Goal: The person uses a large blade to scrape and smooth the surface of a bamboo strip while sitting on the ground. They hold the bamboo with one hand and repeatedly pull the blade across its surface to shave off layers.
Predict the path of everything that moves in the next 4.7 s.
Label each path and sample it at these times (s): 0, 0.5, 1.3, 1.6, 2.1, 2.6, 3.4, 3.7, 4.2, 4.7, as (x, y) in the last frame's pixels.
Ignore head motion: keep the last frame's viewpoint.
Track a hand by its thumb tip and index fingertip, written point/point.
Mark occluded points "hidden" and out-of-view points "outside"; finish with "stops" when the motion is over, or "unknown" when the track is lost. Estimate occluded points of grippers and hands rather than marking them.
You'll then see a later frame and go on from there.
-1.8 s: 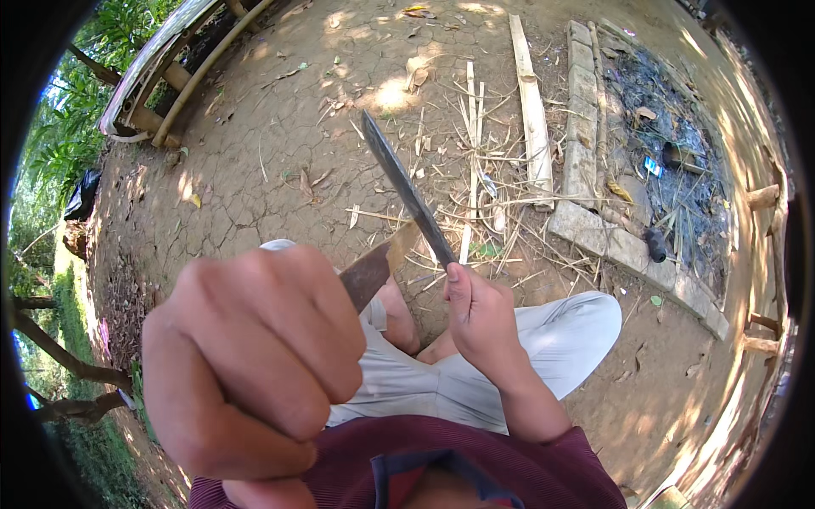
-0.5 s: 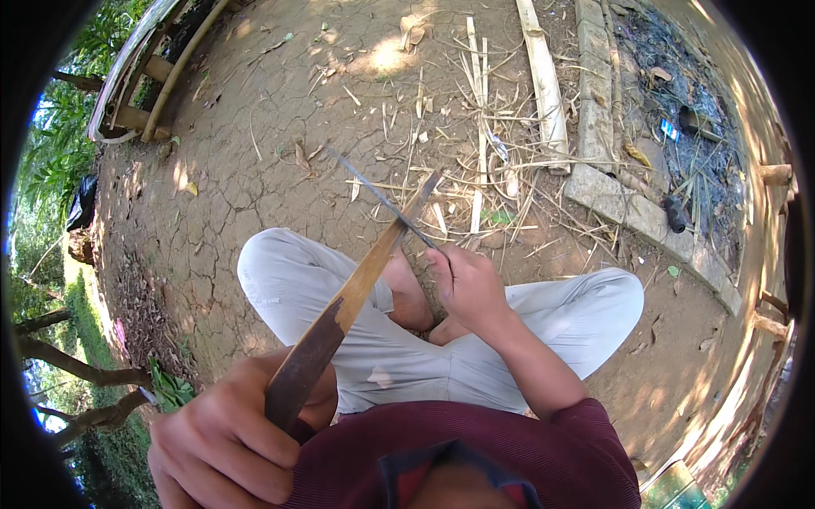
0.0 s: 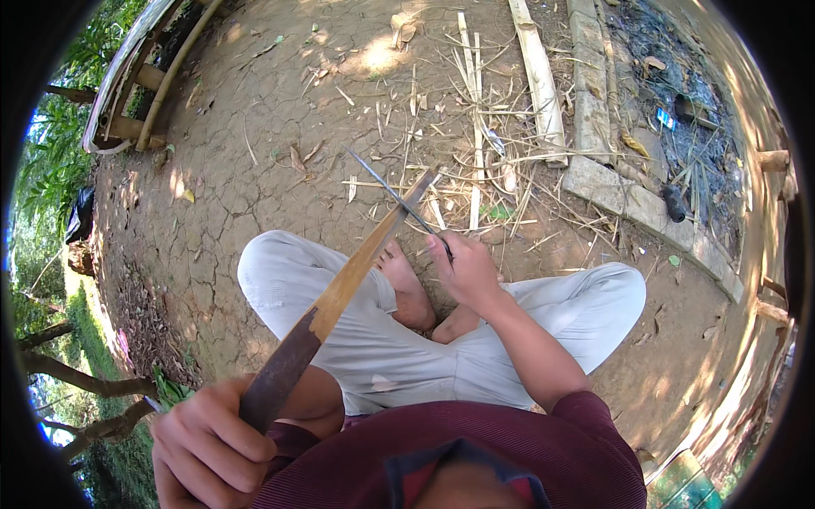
large dark machete with red handle: (407, 207) (377, 226) (395, 184) (412, 185) (396, 199) (464, 171) (435, 206) (402, 200) (427, 196) (440, 175)
long bamboo strip with dark end: (344, 285) (311, 309) (254, 381) (236, 413) (342, 274) (344, 265) (355, 290) (344, 293) (359, 290) (331, 263)
left hand: outside/(227, 485) outside unknown
right hand: (435, 237)/(439, 248) (424, 301)/(421, 309) (451, 278)/(444, 287) (450, 255)/(450, 266) (439, 262)/(443, 262) (479, 241)/(459, 266) (468, 264)/(460, 276) (451, 255)/(452, 261) (456, 237)/(466, 252) (459, 222)/(456, 238)

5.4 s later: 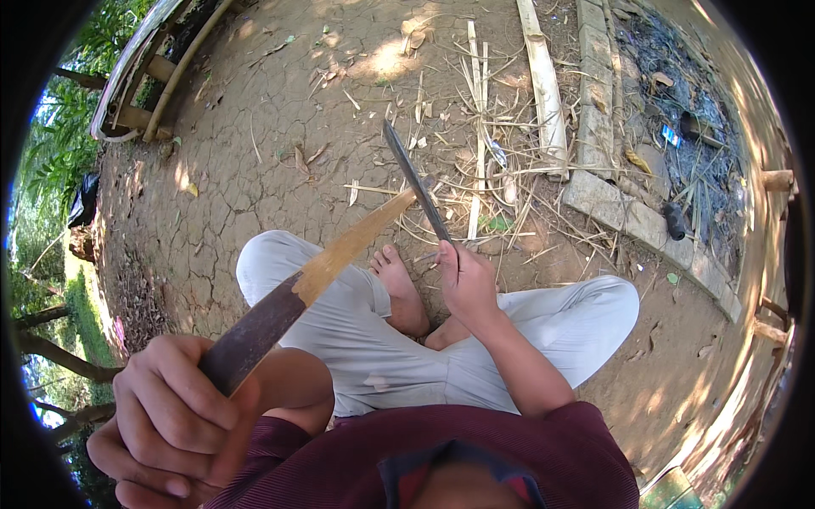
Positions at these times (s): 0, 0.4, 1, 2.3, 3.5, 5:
large dark machete with red handle: (422, 193) (423, 190) (423, 197) (455, 205) (441, 196) (440, 183)
long bamboo strip with dark end: (321, 268) (317, 266) (313, 263) (300, 241) (316, 143) (355, 169)
left hand: (139, 503)/(175, 483) (119, 475)/(156, 465) (108, 462)/(143, 456) (63, 409)/(97, 411) unknown
right hand: (443, 244)/(444, 251) (442, 245)/(437, 242) (435, 233)/(444, 247) (460, 229)/(463, 238) (439, 241)/(439, 235) (433, 236)/(430, 240)

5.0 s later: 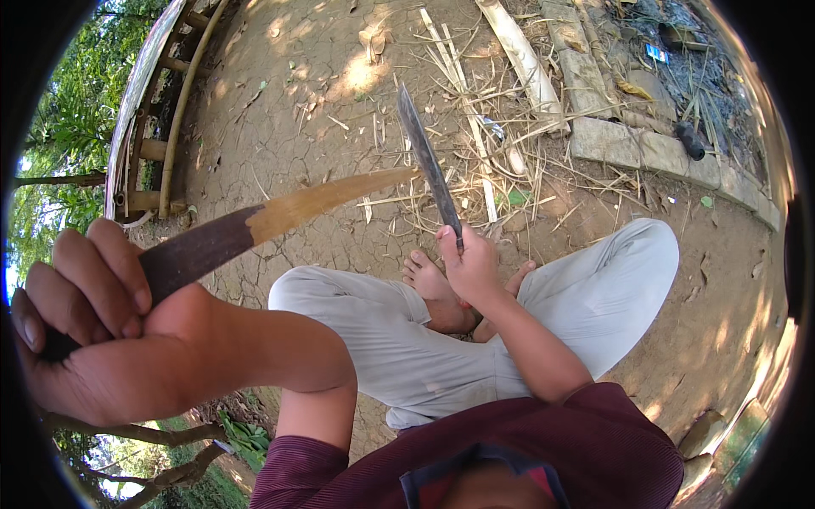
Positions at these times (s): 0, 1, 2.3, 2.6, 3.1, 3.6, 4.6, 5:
large dark machete with red handle: (436, 178) (428, 188) (423, 200) (400, 199) (444, 189) (421, 193) (459, 189) (461, 191)
long bamboo strip with dark end: (289, 210) (290, 216) (292, 226) (285, 224) (282, 229) (269, 244) (280, 255) (284, 272)
right hand: (444, 233)/(445, 237) (441, 237)/(449, 242) (440, 240)/(448, 242) (436, 233)/(444, 235) (456, 222)/(462, 228) (437, 233)/(443, 237) (471, 223)/(477, 228) (472, 220)/(479, 226)

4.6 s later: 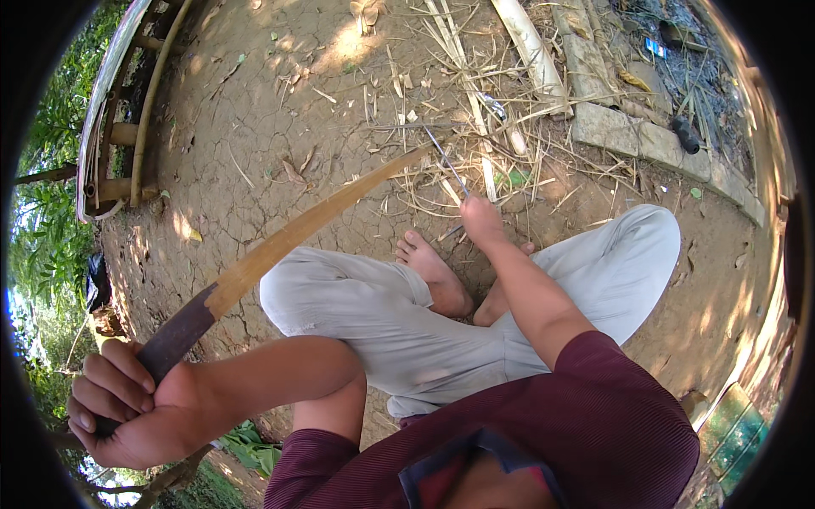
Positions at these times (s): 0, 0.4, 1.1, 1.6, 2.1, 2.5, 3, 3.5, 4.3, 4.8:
large dark machete with red handle: (450, 165) (451, 168) (411, 173) (396, 182) (381, 195) (401, 181) (402, 176) (403, 166) (427, 162) (402, 162)
long bamboo strip with dark end: (274, 248) (274, 265) (265, 262) (267, 256) (299, 258) (305, 266) (288, 255) (261, 270) (258, 257) (254, 249)
left hand: (81, 424)/(100, 423) (126, 481)/(142, 479) (99, 459)/(122, 451) (106, 450)/(129, 441) (112, 445)/(139, 439) (119, 461)/(142, 450) (112, 445)/(137, 437) (105, 460)/(129, 454) (97, 428)/(122, 425) (88, 415)/(108, 409)
right hand: (463, 201)/(468, 206) (463, 198)/(469, 204) (430, 215)/(441, 223) (420, 222)/(432, 222) (417, 228)/(426, 227) (420, 215)/(428, 217) (421, 210)/(429, 214) (425, 210)/(433, 212) (440, 200)/(448, 206) (424, 198)/(436, 204)

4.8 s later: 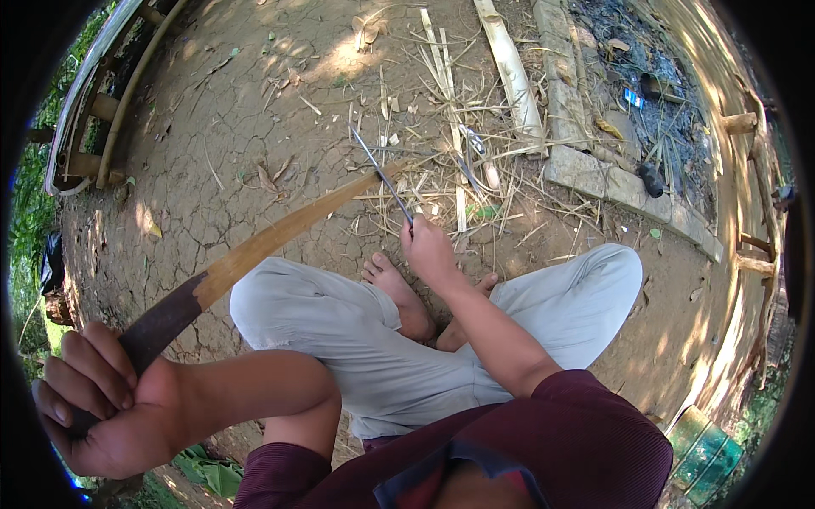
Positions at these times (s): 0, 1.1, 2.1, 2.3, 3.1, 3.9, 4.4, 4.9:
large dark machete with red handle: (388, 185) (442, 196) (625, 172) (617, 174) (628, 174) (609, 174) (535, 182) (405, 187)
long bamboo strip with dark end: (255, 249) (237, 231) (508, 180) (503, 174) (498, 151) (459, 145) (264, 162) (131, 267)
right hand: (406, 223)/(415, 230) (442, 213)/(446, 225) (618, 178)/(616, 159) (608, 181)/(606, 159) (611, 170)/(607, 173) (590, 169)/(587, 173) (529, 184)/(521, 192) (416, 286)/(405, 247)

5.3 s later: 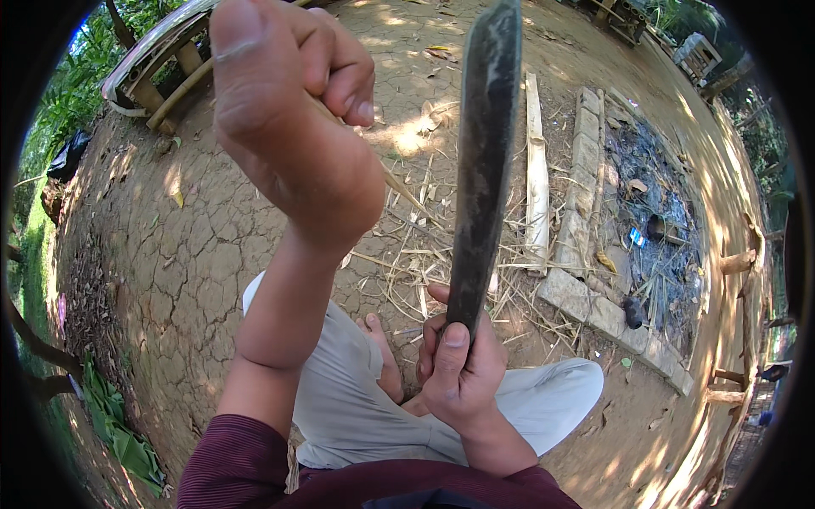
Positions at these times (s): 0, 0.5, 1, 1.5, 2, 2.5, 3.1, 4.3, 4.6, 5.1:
large dark machete with red handle: (481, 210) (516, 200) (446, 229) (498, 201) (604, 216) (566, 219) (586, 216) (464, 246) (434, 247) (433, 257)
long bamboo strip with dark end: (385, 174) (454, 172) (471, 195) (489, 221) (507, 250) (519, 254) (530, 79) (509, 154) (503, 250) (489, 288)
left hand: (188, 20)/(302, 74) outside/(391, 54) outside/(399, 61) outside/(429, 76) outside/(450, 95) outside/(475, 88) (601, 48)/(528, 113) (622, 145)/(520, 180) (431, 149)/(401, 219) (339, 385)/(381, 332)
right hand: (443, 325)/(439, 290) (466, 305)/(443, 306) (456, 287)/(450, 306) (495, 299)/(478, 313) (526, 305)/(493, 313) (530, 316)/(497, 326) (532, 302)/(503, 315) (468, 294)/(469, 307) (447, 325)/(450, 318) (448, 321)/(447, 319)

